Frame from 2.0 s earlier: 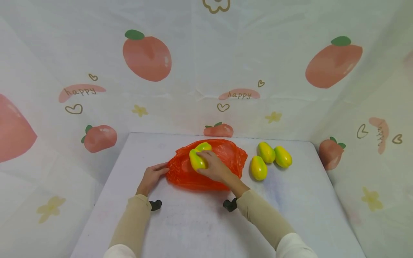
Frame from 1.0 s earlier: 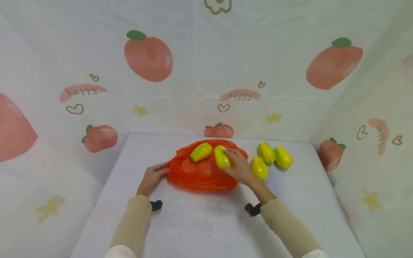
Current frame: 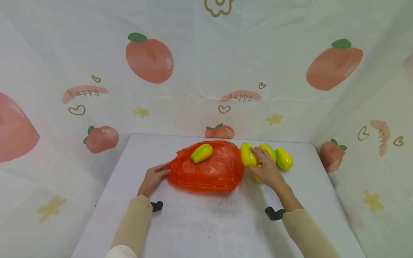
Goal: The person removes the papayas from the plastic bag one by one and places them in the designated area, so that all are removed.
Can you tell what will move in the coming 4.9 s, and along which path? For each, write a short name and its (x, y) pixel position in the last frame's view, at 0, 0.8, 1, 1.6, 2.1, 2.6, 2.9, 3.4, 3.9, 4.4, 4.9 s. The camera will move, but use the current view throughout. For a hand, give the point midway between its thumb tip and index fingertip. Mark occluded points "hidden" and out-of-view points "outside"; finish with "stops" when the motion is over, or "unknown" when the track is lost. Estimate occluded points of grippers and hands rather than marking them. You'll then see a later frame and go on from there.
yellow-green papaya: (248, 156) (272, 162) (274, 164) (277, 172) stops
right hand: (248, 158) (273, 163) (276, 165) (279, 175) (278, 179) (277, 179) (276, 178) (276, 178) (276, 173) (272, 169) (262, 168)

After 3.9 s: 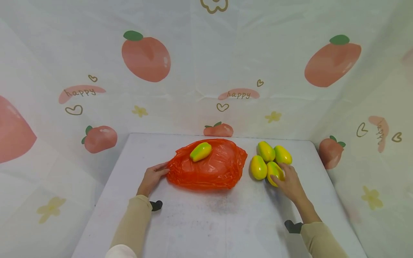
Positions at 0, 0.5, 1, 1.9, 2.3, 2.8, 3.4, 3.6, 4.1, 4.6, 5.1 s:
right hand: (275, 171) (270, 167) (261, 165) (239, 166) (231, 165) (222, 163) (215, 158) (214, 155) (208, 152) (202, 150) (199, 151)

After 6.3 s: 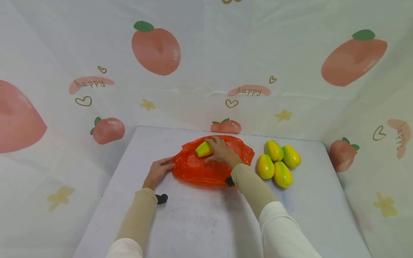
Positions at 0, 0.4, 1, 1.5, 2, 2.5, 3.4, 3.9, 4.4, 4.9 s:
yellow-green papaya: (206, 149) (206, 150) (206, 151) (207, 148) (210, 146) (213, 146) (224, 145) (235, 145) (245, 145) (256, 147)
right hand: (203, 151) (206, 150) (206, 151) (207, 149) (210, 148) (213, 147) (222, 146) (236, 146) (246, 146) (259, 148)

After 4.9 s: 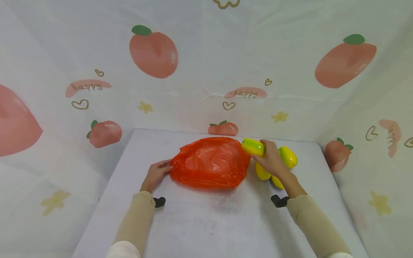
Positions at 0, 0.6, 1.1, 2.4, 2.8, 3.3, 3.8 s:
yellow-green papaya: (254, 148) (267, 150) (276, 153) (295, 164) (296, 170) (298, 174) (299, 177)
right hand: (256, 149) (270, 152) (282, 154) (299, 167) (300, 172) (301, 176) (303, 179)

